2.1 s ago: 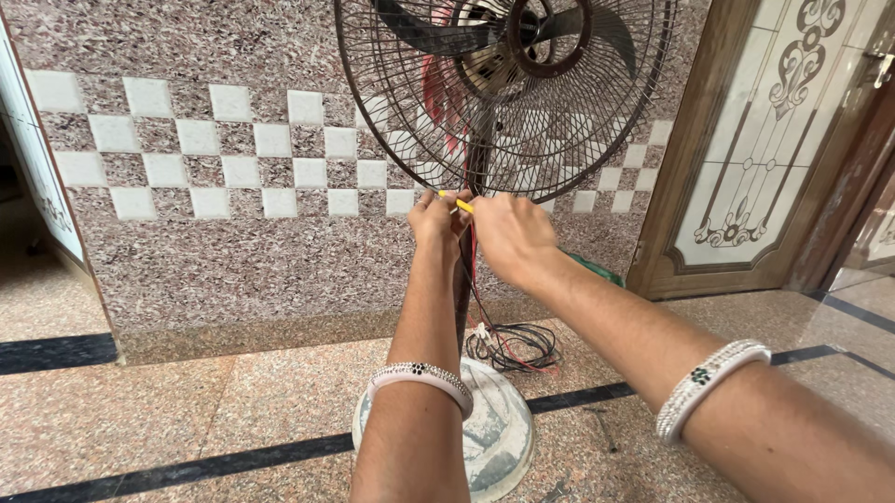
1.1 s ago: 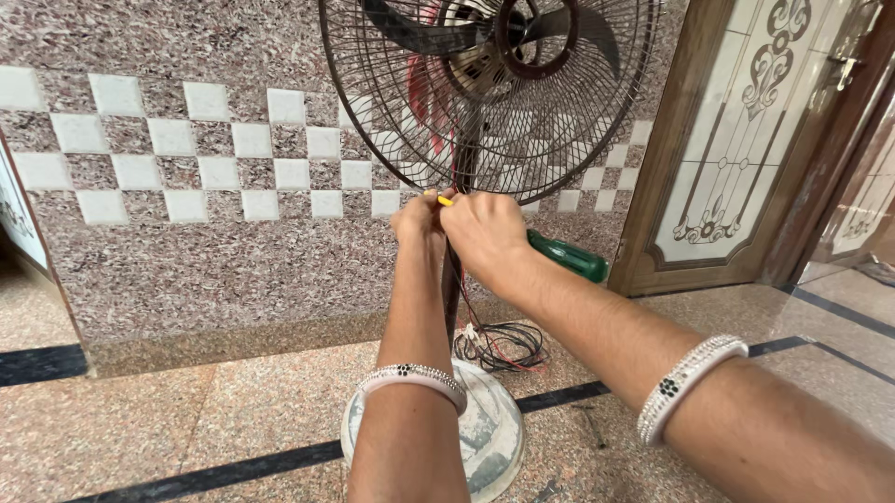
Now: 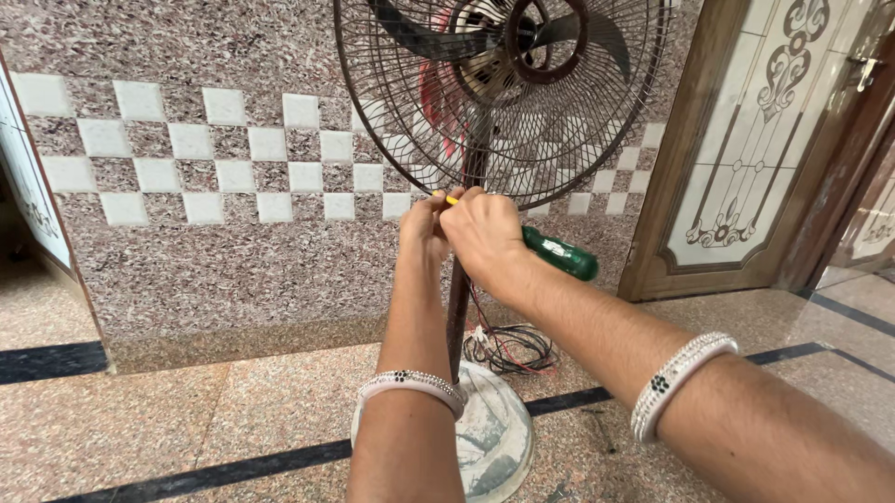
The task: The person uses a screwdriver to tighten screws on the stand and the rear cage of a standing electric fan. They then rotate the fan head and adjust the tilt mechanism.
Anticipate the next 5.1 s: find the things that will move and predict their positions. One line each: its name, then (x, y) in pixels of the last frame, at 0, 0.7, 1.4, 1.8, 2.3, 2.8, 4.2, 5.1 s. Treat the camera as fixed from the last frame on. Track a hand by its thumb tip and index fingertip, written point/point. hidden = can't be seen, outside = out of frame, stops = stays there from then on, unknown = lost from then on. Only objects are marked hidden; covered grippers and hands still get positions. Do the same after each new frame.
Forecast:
green-handled screwdriver with yellow shaft: (512, 232) (516, 242) (509, 244) (505, 250) (534, 223) (509, 233) (525, 238) (529, 234)
right hand: (477, 231)/(475, 221) (476, 227)/(475, 219) (472, 232)/(476, 224) (469, 228)/(475, 231) (485, 212)/(486, 213) (462, 210)/(468, 210) (480, 221)/(475, 211) (481, 217)/(479, 219)

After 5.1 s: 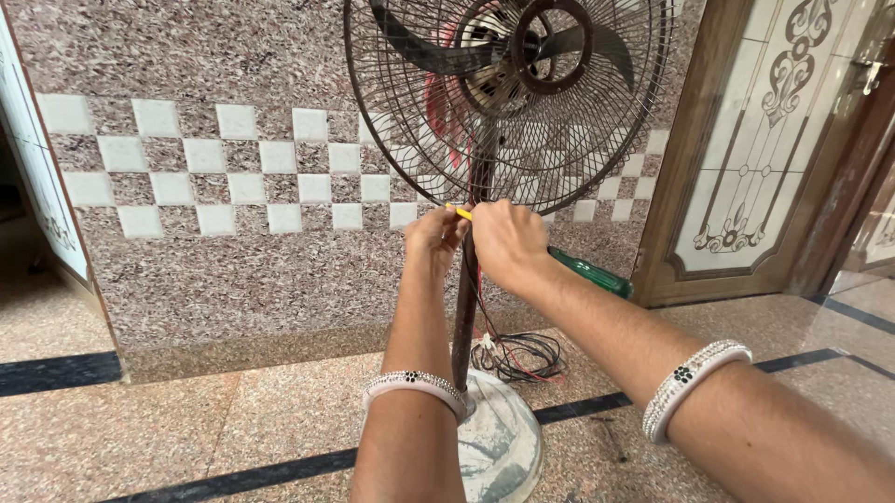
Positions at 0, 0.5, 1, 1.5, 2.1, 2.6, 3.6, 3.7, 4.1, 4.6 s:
green-handled screwdriver with yellow shaft: (537, 247) (534, 245) (526, 245) (541, 221) (528, 233) (523, 253) (541, 240) (540, 240) (530, 234) (523, 238)
left hand: (448, 209)/(455, 210) (448, 207)/(456, 208) (450, 206)/(457, 211) (455, 195)/(470, 192) (446, 208)/(457, 208) (453, 212)/(461, 209) (454, 206)/(430, 200) (453, 204)/(431, 200) (449, 208)/(432, 201) (447, 206)/(455, 203)
right hand: (490, 231)/(489, 233) (484, 230)/(482, 231) (472, 231)/(482, 223) (499, 222)/(500, 214) (476, 228)/(484, 222) (479, 244)/(485, 243) (510, 243)/(502, 224) (508, 245)/(498, 221) (481, 230)/(473, 208) (475, 224)/(470, 218)

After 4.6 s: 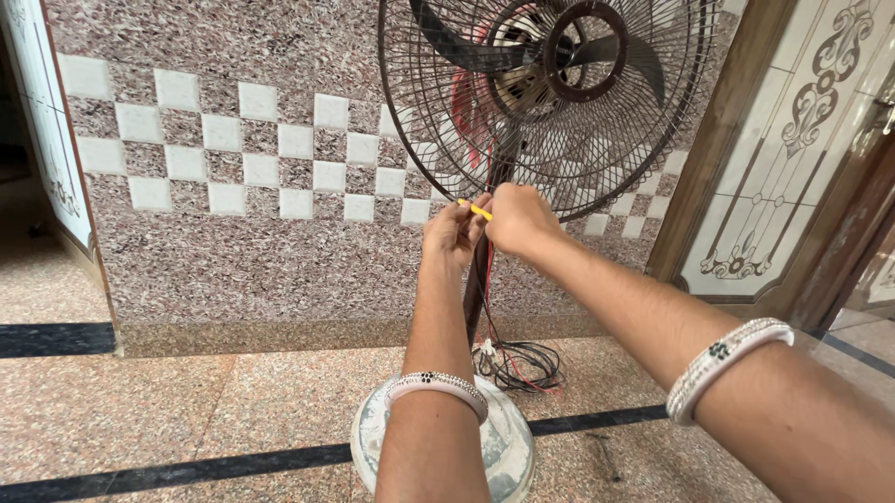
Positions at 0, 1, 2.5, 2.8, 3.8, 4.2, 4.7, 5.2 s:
green-handled screwdriver with yellow shaft: (540, 246) (557, 248) (531, 255) (531, 256) (545, 252) (531, 256) (511, 278) (505, 279)
pedestal fan head with brown wire cage: (543, 70) (541, 75) (541, 76) (545, 73) (534, 86) (534, 88) (535, 88) (536, 81)
left hand: (462, 206)/(470, 204) (467, 211)/(447, 203) (468, 212)/(449, 205) (470, 213)/(445, 203) (450, 198)/(441, 191) (459, 198)/(437, 191) (414, 195)/(440, 194) (416, 194)/(438, 195)
right hand: (492, 227)/(487, 221) (510, 232)/(507, 231) (486, 233)/(494, 228) (487, 231)/(493, 226) (492, 242)/(492, 241) (482, 230)/(485, 238) (468, 236)/(472, 242) (478, 232)/(465, 235)

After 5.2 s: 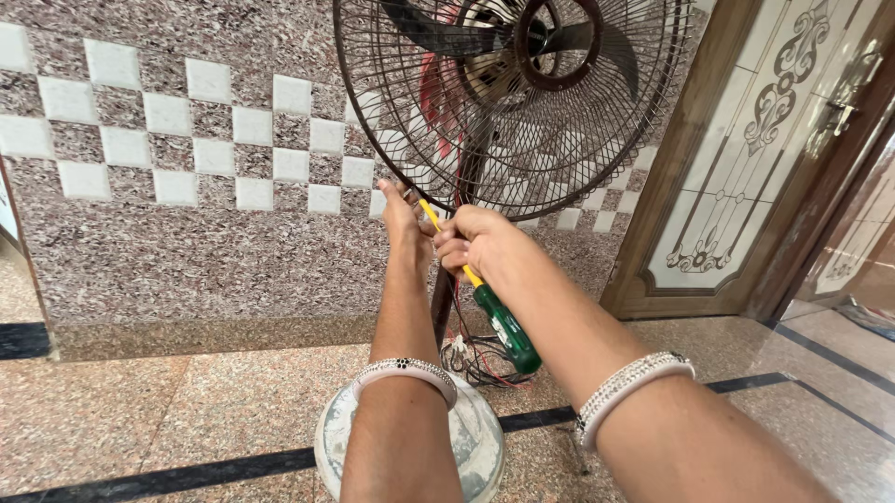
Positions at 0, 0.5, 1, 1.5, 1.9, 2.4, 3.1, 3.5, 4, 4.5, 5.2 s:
green-handled screwdriver with yellow shaft: (473, 277) (469, 278) (536, 246) (538, 245) (538, 248) (503, 240) (516, 252) (506, 245) (515, 246) (528, 252) (527, 258)
left hand: (379, 184)/(404, 185) (383, 184)/(405, 185) (387, 183)/(411, 182) (400, 187)/(417, 182) (401, 187)/(414, 182) (413, 199)/(407, 184) (417, 205)/(402, 185) (423, 202)/(409, 187) stops
right hand: (445, 226)/(431, 230) (441, 227)/(432, 233) (494, 218)/(487, 219) (483, 220)/(486, 225) (471, 219)/(476, 218) (451, 235)/(452, 229) (458, 234)/(458, 229) (448, 223)/(465, 216) (462, 225)/(460, 232) (470, 234)/(472, 231) (464, 242)/(472, 238)

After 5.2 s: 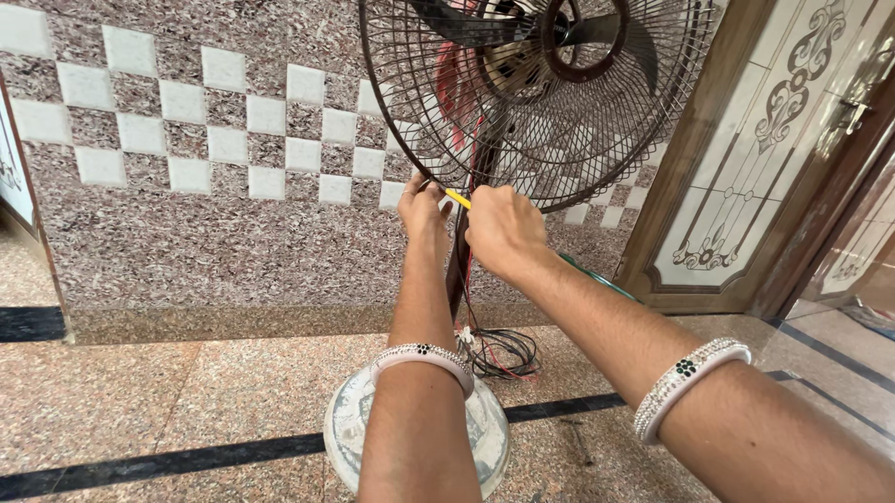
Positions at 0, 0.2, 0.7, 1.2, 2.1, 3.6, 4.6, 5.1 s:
green-handled screwdriver with yellow shaft: (540, 245) (541, 243) (539, 241) (543, 235) (542, 235) (537, 232) (548, 225) (554, 214)
right hand: (478, 228)/(486, 224) (478, 223)/(485, 218) (481, 223)/(487, 217) (488, 216)/(490, 218) (484, 217)/(488, 217) (484, 211)/(489, 211) (477, 200)/(479, 203) (481, 196)/(486, 198)

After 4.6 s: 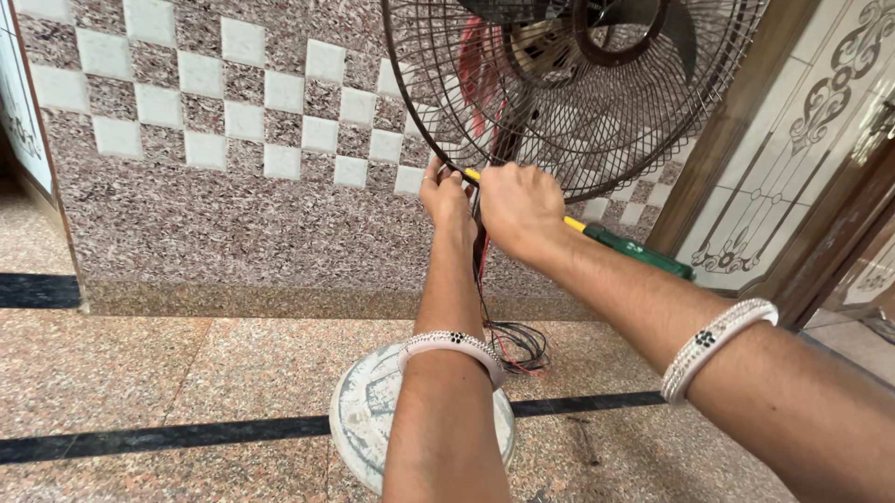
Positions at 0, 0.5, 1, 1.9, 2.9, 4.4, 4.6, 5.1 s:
green-handled screwdriver with yellow shaft: (572, 224) (579, 212) (572, 230) (552, 233) (552, 228) (538, 258) (557, 276) (664, 322)
pedestal fan head with brown wire cage: (564, 42) (567, 40) (569, 41) (568, 48) (566, 49) (555, 41) (534, 40) (581, 18)
left hand: (456, 174)/(441, 156) (458, 174)/(446, 157) (456, 172)/(449, 158) (458, 180)/(426, 157) (457, 170)/(447, 155) (461, 183)/(457, 185) (490, 195)/(498, 207) (617, 180)/(606, 197)
right hand: (499, 193)/(500, 196) (503, 190)/(508, 191) (507, 198)/(512, 206) (481, 214)/(488, 205) (499, 209)/(501, 203) (492, 224)/(485, 215) (515, 231)/(505, 213) (636, 269)/(623, 255)

